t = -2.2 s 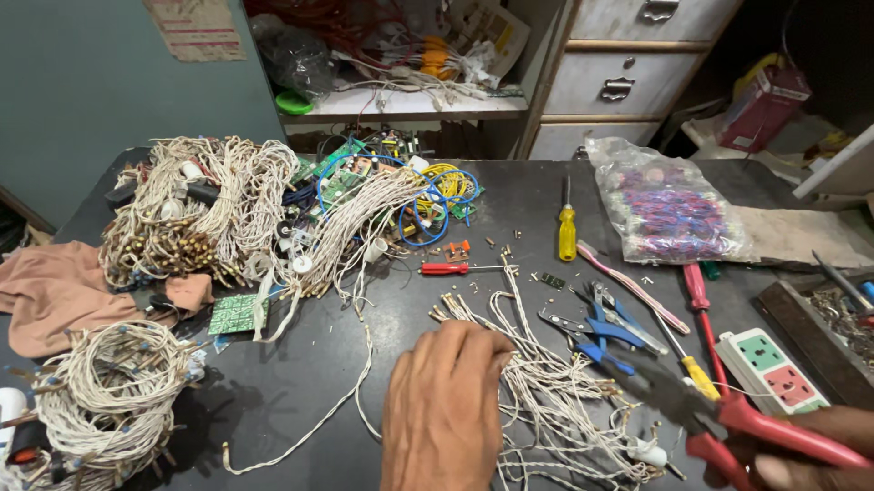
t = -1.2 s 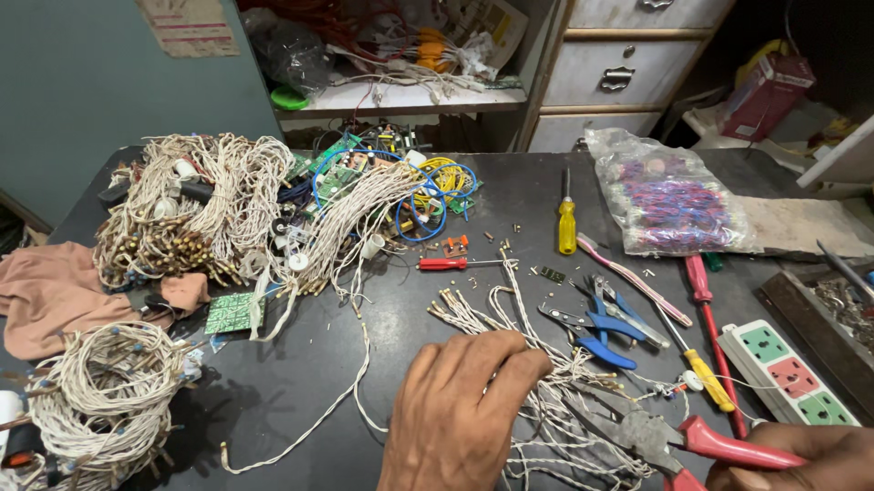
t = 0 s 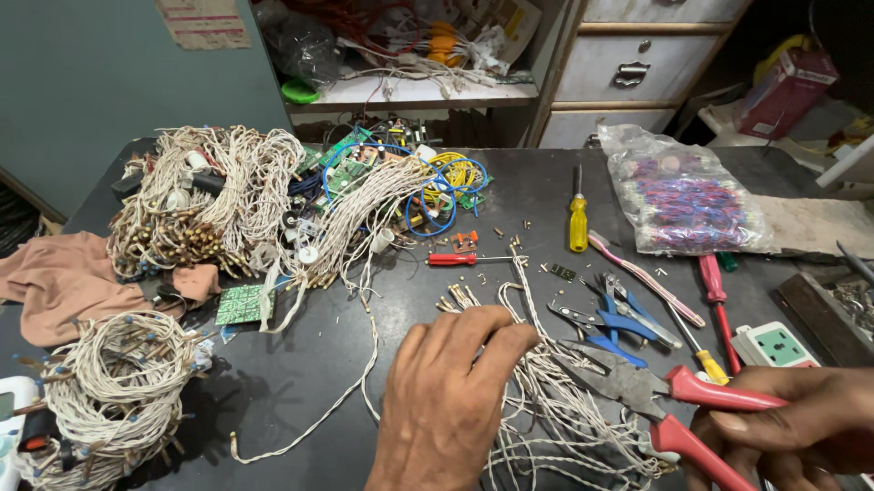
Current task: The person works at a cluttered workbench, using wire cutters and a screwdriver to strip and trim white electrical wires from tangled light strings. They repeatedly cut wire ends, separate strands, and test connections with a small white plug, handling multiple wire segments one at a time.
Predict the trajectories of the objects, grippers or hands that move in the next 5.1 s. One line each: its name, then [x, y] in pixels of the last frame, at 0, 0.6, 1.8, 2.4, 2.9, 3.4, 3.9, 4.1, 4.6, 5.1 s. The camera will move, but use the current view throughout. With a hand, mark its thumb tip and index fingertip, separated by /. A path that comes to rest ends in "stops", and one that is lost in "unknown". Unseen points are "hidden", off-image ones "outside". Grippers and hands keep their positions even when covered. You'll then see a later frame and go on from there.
red-handled pliers: [658, 400] [652, 394] [654, 385] [638, 344] [677, 418] [663, 418] [659, 420] [660, 416] stops
left hand: [509, 358]/[526, 334] [506, 362]/[525, 333] [519, 368]/[515, 365] [531, 376]/[520, 380] [505, 348]/[505, 340] [508, 360]/[521, 343] [502, 369]/[529, 348] stops
right hand: [723, 422]/[708, 459] [717, 416]/[708, 455] [718, 419]/[670, 375] [710, 350]/[670, 280] [747, 447]/[708, 386] [796, 489]/[699, 462] outside/[705, 466] outside/[707, 471] [787, 484]/[708, 447] [800, 483]/[713, 444]

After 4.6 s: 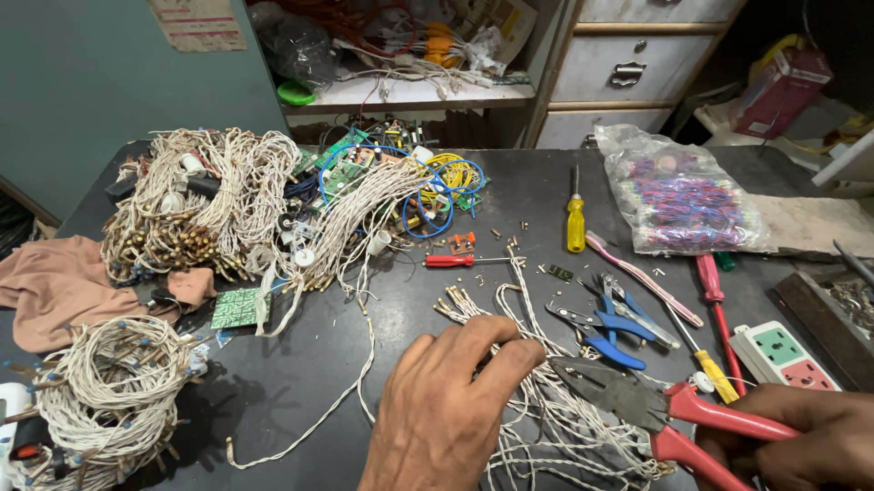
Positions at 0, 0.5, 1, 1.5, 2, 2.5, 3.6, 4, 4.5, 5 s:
red-handled pliers: [660, 412] [660, 415] [663, 408] [645, 366] [701, 303] [630, 281] [616, 268] stops
clear tester screwdriver: [645, 319] [645, 319] [645, 319] [645, 319] [645, 319] hidden [635, 296] [559, 318] [545, 323] [547, 324]
white twisted light string: [546, 389] [545, 389] [546, 391] [550, 394] [544, 383] [538, 378] [525, 384] stops
left hand: [500, 374]/[531, 350] [501, 374]/[528, 350] [512, 371]/[527, 362] [525, 395]/[519, 379] [506, 359]/[497, 351] [499, 346]/[481, 348] [477, 344]/[462, 347] [476, 346]/[461, 350] [475, 349]/[460, 355] [471, 348]/[459, 362]
right hand: [786, 486]/[706, 449] [798, 486]/[711, 446] [749, 463]/[695, 412] [717, 374]/[696, 296] [712, 330]/[738, 329] [632, 304]/[665, 293] [713, 278]/[689, 269] [628, 296]/[612, 281] [614, 300]/[598, 288] [620, 300]/[595, 288]

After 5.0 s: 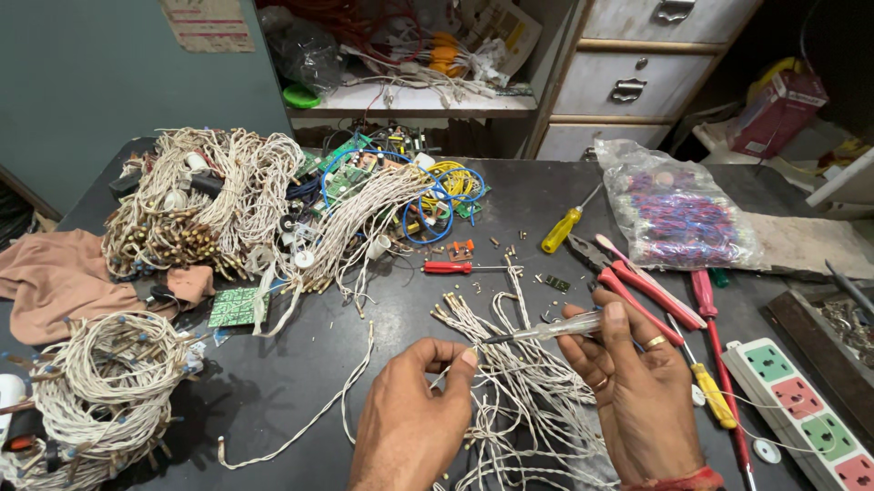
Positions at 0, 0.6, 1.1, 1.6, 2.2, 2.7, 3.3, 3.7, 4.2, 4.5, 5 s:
clear tester screwdriver: [549, 330] [556, 321] hidden hidden [525, 407] [536, 402] [549, 396] [586, 378] [620, 348] stops
white twisted light string: [523, 383] [522, 383] [489, 376] [492, 367] [489, 369] [491, 367] [484, 374] [513, 384] [532, 389] stops
left hand: [473, 352]/[459, 365] [471, 353]/[456, 360] [419, 323]/[410, 336] [390, 307]/[388, 319] [331, 342]/[298, 333] [450, 362]/[412, 349] [461, 364]/[453, 351] [478, 368]/[468, 350] [494, 406]/[484, 400] [508, 409]/[494, 403] [509, 411]/[495, 405]
right hand: [619, 309]/[595, 297] [636, 303]/[612, 289] [518, 373]/[509, 362] [481, 419]/[468, 374] [480, 403]/[481, 381] [484, 402]/[483, 379] [502, 388]/[504, 367] [602, 329]/[557, 325] [701, 303]/[682, 313] [696, 305]/[677, 321] [697, 304]/[678, 322]

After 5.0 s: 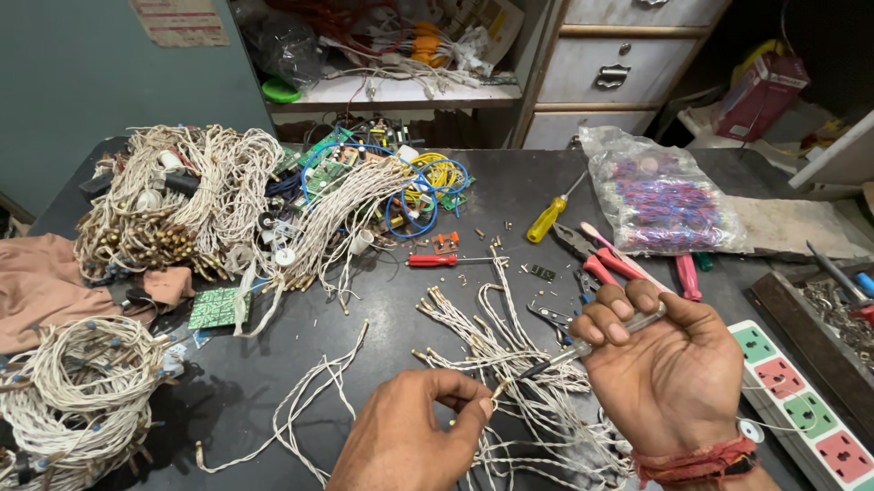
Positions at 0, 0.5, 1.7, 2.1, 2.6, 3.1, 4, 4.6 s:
clear tester screwdriver: [595, 341] [587, 344] [572, 347] [641, 334] [530, 383] [557, 370] [560, 367] [622, 333]
white twisted light string: [519, 383] [516, 379] [515, 378] [508, 375] [475, 370] [477, 366] [491, 373] [527, 391]
left hand: [489, 404]/[477, 398] [486, 412]/[483, 396] [479, 419]/[483, 400] [430, 356]/[424, 348] [429, 350]/[439, 336] [345, 311]/[342, 304] [467, 350]/[461, 352] [499, 402]/[494, 395]
right hand: [674, 291]/[656, 309] [662, 288]/[647, 307] [651, 293]/[613, 291] [685, 273]/[658, 290] [483, 374]/[481, 333] [491, 356]/[491, 343] [524, 356]/[496, 334] [707, 276]/[687, 280]

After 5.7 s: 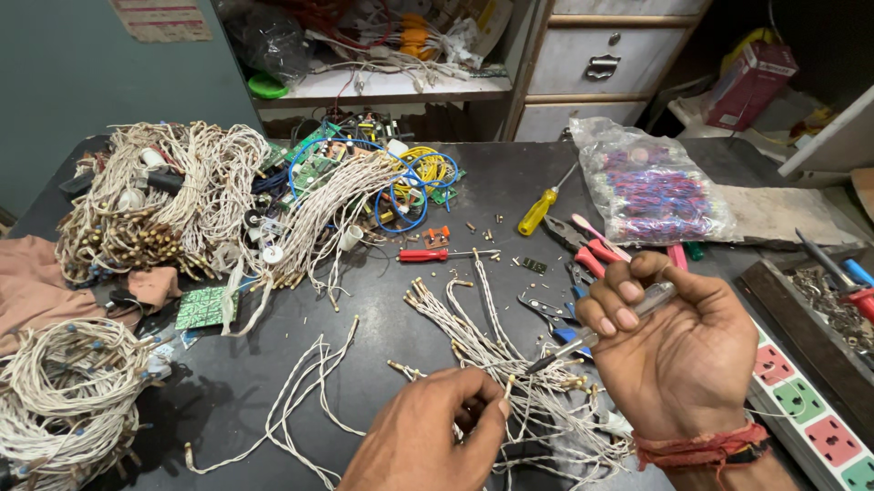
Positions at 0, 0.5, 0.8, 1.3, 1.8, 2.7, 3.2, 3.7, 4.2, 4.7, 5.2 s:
clear tester screwdriver: [601, 329] [594, 337] [621, 323] [568, 344] [565, 343] [608, 327] [602, 323] [601, 324] [588, 328] [583, 332] [582, 333]
left hand: [500, 407]/[494, 408] [502, 416]/[496, 408] [484, 414]/[482, 406] [470, 389]/[457, 367] [480, 359]/[476, 341] [476, 352]/[473, 338] [495, 378]/[494, 362] [496, 381]/[495, 368] [497, 390]/[497, 374] stops
right hand: [685, 270]/[647, 272] [663, 268]/[630, 273] [702, 260]/[671, 263] [503, 350]/[495, 348] [506, 339]/[499, 340] [695, 268]/[652, 285] [701, 268]/[661, 288] [696, 269]/[656, 291] [673, 267]/[636, 282] [661, 265]/[634, 282] [664, 267]/[638, 288]

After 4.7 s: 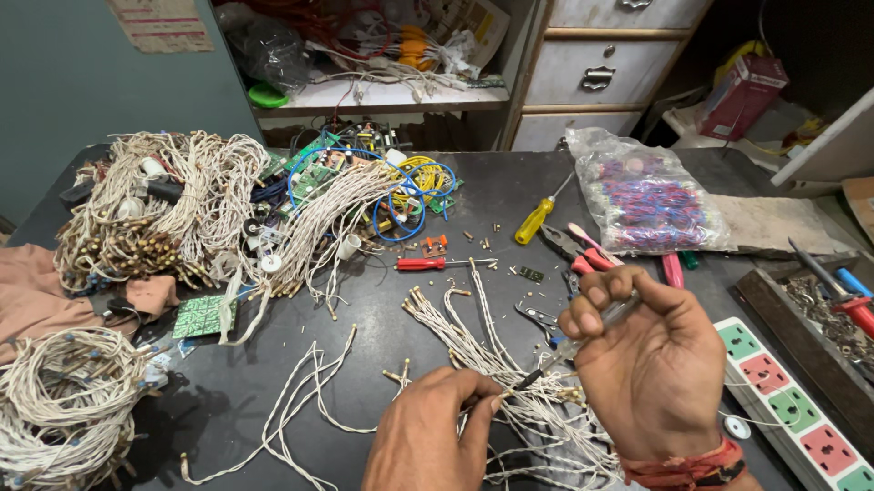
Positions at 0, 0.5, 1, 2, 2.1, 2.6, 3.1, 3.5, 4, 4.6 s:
clear tester screwdriver: [576, 342] [576, 343] [575, 342] [572, 343] [573, 340] [572, 345] [574, 342] [580, 339] [560, 350] [550, 353]
left hand: [492, 406]/[492, 388] [492, 405]/[492, 388] [489, 409]/[492, 391] [489, 410]/[489, 392] [491, 409]/[491, 391] [489, 404]/[487, 389] [487, 400]/[489, 383] [478, 395]/[487, 373] [471, 353]/[465, 346] [481, 359]/[473, 349]
right hand: [653, 277]/[626, 293] [656, 278]/[630, 299] [648, 277]/[620, 291] [652, 287]/[625, 304] [655, 286]/[628, 303] [660, 285]/[633, 304] [661, 284]/[635, 304] [669, 280]/[641, 302] [502, 351]/[492, 346] [500, 352]/[496, 351]

